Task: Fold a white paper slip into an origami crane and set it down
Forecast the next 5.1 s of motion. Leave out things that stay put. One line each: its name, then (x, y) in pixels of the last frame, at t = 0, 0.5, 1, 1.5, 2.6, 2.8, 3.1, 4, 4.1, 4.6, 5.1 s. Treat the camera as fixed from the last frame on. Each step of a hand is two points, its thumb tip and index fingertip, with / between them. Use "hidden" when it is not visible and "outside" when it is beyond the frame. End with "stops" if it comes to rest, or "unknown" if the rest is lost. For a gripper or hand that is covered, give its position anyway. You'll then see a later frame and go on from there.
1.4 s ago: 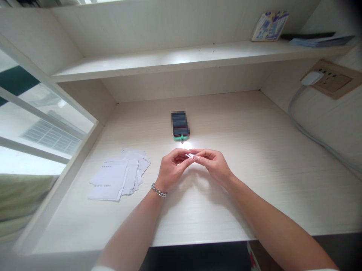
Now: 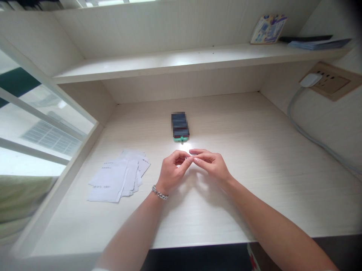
folded white paper slip: (192, 156) (190, 157) (191, 159) (190, 157) (189, 163) (189, 161) (188, 163) (190, 162) (191, 162) (188, 159) (188, 160)
left hand: (192, 160)/(191, 159) (194, 162)/(193, 156) (194, 163)/(197, 155) (192, 162)/(194, 150) (192, 162)/(191, 156) (190, 159)/(189, 156) (194, 163)/(192, 157) (191, 161)/(191, 157) (191, 160)/(192, 156) (186, 161)/(187, 154) (188, 162)/(186, 149)

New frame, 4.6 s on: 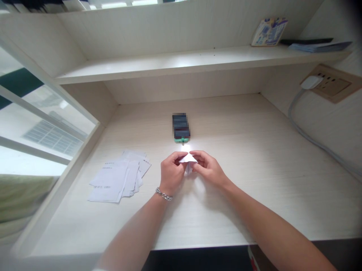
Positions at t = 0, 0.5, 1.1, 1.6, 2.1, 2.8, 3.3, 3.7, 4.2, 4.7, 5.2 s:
folded white paper slip: (189, 160) (189, 161) (192, 169) (186, 162) (188, 162) (189, 161) (190, 160) stops
left hand: (187, 162)/(188, 155) (189, 163)/(187, 149) (196, 166)/(192, 153) (185, 165)/(187, 154) (189, 161)/(190, 157) (193, 162)/(196, 159) (196, 162)/(194, 154) (197, 164)/(192, 153) (197, 163)/(193, 152) (195, 162)/(194, 153) (198, 166)/(196, 154)
right hand: (192, 165)/(190, 154) (197, 164)/(190, 155) (197, 157)/(194, 160) (194, 165)/(191, 159) (195, 160)/(190, 159) (194, 160)/(190, 156) (196, 158)/(193, 157) stops

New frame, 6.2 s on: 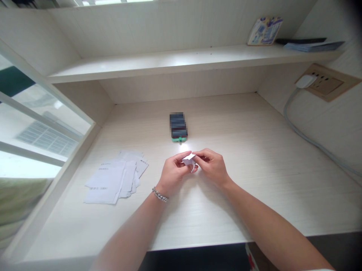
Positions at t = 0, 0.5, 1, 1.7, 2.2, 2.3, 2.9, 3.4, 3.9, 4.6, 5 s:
left hand: (195, 166)/(194, 153) (196, 167)/(194, 153) (196, 168)/(193, 153) (197, 172)/(193, 152) (192, 160)/(191, 156) (192, 161)/(190, 155) (192, 164)/(191, 155) (191, 161)/(189, 155) (190, 158)/(190, 159) (191, 167)/(193, 170) (194, 171)/(194, 172)

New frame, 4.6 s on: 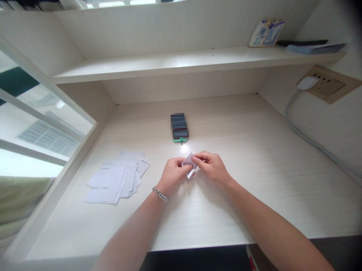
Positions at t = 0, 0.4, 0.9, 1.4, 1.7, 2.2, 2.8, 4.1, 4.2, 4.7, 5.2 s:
folded white paper slip: (190, 164) (192, 168) (192, 169) (190, 164) (189, 162) (194, 158) (196, 162) (191, 160) (191, 160) (193, 166) (195, 170)
left hand: (193, 168)/(195, 170) (195, 171)/(196, 173) (196, 171)/(196, 177) (194, 164)/(194, 168) (192, 161)/(191, 162) (186, 155)/(191, 154) (193, 161)/(196, 158) (191, 159)/(191, 159) (191, 159)/(191, 159) (195, 163)/(194, 164) (198, 168)/(198, 170)

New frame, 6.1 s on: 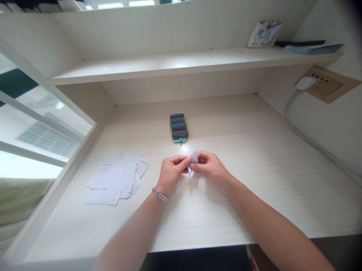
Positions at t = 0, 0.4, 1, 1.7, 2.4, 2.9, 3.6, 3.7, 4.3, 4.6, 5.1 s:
folded white paper slip: (193, 162) (193, 160) (195, 157) (197, 156) (197, 155) (196, 156) (194, 159) (193, 160) (190, 163) stops
left hand: (191, 160)/(192, 159) (193, 162)/(191, 156) (195, 162)/(191, 157) (196, 164)/(196, 162) (199, 171)/(195, 161) (198, 168)/(196, 164) (193, 162)/(192, 157) (192, 161)/(191, 155) (186, 161)/(187, 159) (187, 160)/(188, 158) (190, 158)/(190, 157)
right hand: (191, 165)/(193, 162) (193, 160)/(192, 160) (195, 156)/(195, 157) (198, 154)/(198, 155) (199, 153)/(199, 153) (197, 155)/(198, 155) (194, 158)/(194, 158) (193, 160)/(193, 159) stops

